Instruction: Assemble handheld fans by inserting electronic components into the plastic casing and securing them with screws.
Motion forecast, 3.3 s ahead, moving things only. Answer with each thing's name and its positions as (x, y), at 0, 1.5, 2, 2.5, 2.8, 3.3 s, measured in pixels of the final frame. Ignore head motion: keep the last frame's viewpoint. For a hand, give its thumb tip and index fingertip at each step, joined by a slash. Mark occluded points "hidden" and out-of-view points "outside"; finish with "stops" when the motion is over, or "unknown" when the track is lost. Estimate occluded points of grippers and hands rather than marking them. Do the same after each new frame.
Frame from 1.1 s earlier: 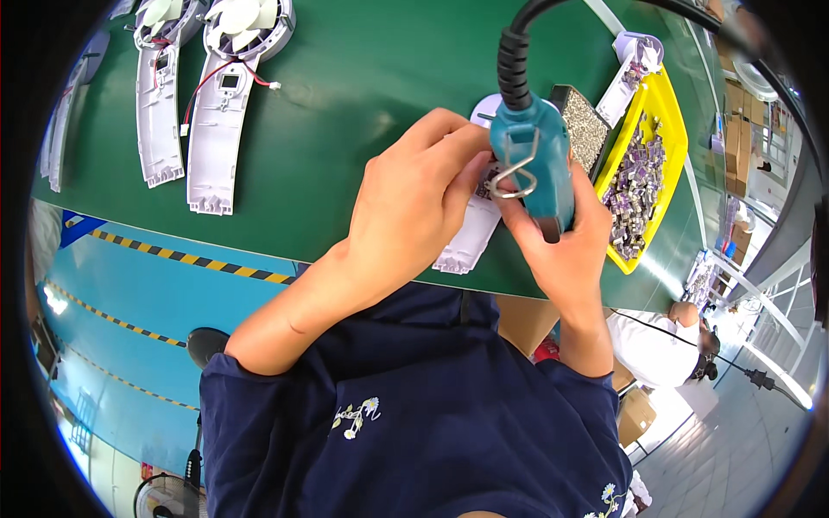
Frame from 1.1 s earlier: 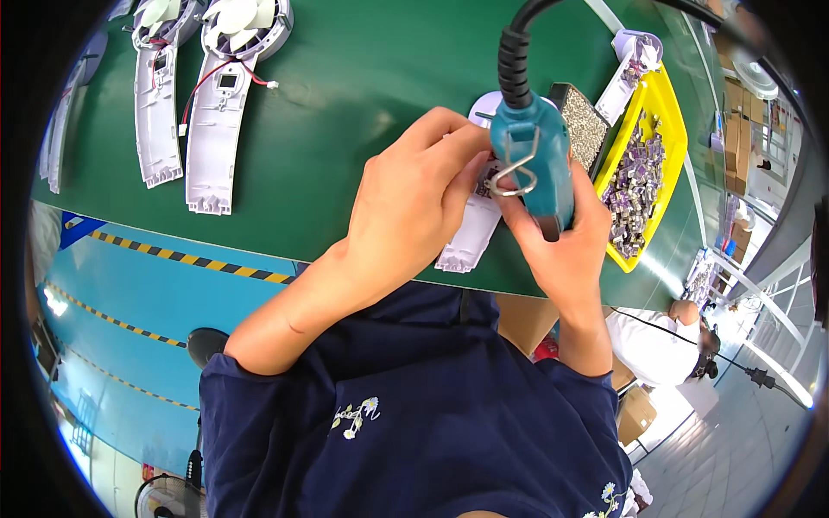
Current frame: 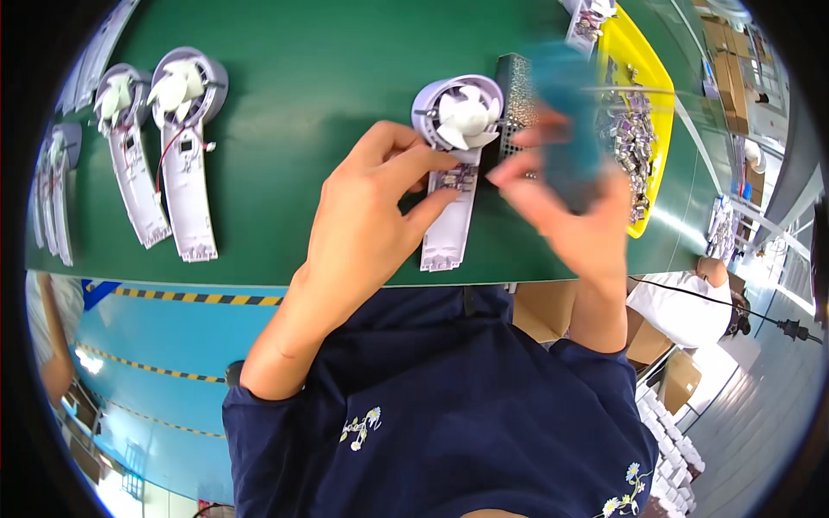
teal electric screwdriver: (567, 127) (678, 260) (664, 280) (670, 262) (655, 279) (631, 275)
left hand: (446, 192)/(447, 163) (448, 201)/(454, 165) (466, 223)/(472, 200) (470, 236)/(482, 205) (458, 202)/(468, 160) (458, 199)/(465, 165)
right hand: (537, 200)/(532, 129) (718, 341)/(712, 252) (705, 365)/(693, 279) (728, 324)/(706, 253) (690, 379)/(684, 277) (649, 372)/(646, 270)

